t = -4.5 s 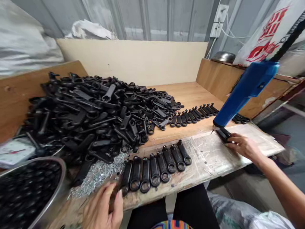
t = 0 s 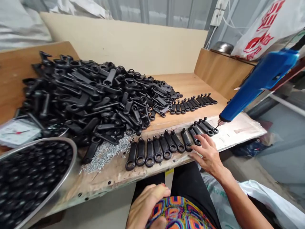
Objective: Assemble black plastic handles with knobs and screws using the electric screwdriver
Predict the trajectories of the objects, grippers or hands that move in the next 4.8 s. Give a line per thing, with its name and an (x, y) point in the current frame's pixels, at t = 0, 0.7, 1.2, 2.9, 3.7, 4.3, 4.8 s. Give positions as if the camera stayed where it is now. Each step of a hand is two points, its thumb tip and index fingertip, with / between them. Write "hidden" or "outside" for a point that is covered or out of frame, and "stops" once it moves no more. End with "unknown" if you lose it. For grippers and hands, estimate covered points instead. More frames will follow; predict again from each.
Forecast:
black plastic handle: (194, 137) (196, 148) (183, 141) stops
left hand: (168, 218)/(170, 190) (193, 194)/(198, 184) (137, 199)/(143, 186) unknown
right hand: (193, 152)/(191, 149) (203, 161)/(201, 159) (191, 151)/(189, 150) (115, 156)/(117, 155) (158, 124)/(153, 124) (184, 125)/(178, 126) (183, 126)/(182, 128)

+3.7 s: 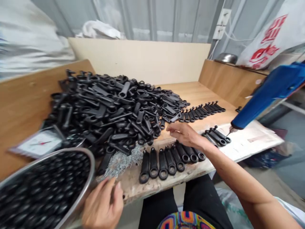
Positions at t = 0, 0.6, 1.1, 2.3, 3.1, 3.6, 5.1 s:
blue electric screwdriver: (267, 94) (267, 94) (267, 94) (267, 94) (267, 94) (267, 94) (215, 91)
left hand: (119, 184)/(115, 179) (119, 184)/(115, 178) (118, 184)/(115, 177) (193, 170)/(199, 162) (163, 177)/(162, 166) (162, 181)/(163, 169) (210, 181)/(214, 153)
right hand: (172, 134)/(167, 134) (196, 134)/(191, 135) (196, 135)/(194, 137) (200, 164)/(198, 164) (206, 162)/(201, 156) (206, 161)/(200, 156) (203, 111)/(204, 98)

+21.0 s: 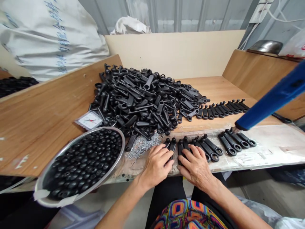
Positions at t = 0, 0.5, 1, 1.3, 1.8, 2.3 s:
black plastic handle: (172, 146) (172, 147) (165, 156) (167, 157) (170, 158) (170, 159)
black plastic handle: (166, 144) (164, 145) (158, 152) stops
left hand: (171, 158)/(174, 155) (167, 162)/(171, 163) (161, 175)/(168, 176) (175, 191)/(176, 188) (164, 179)/(172, 180) (166, 179)/(173, 182)
right hand: (180, 165)/(179, 159) (176, 152)/(176, 151) (177, 150)/(176, 152) unknown

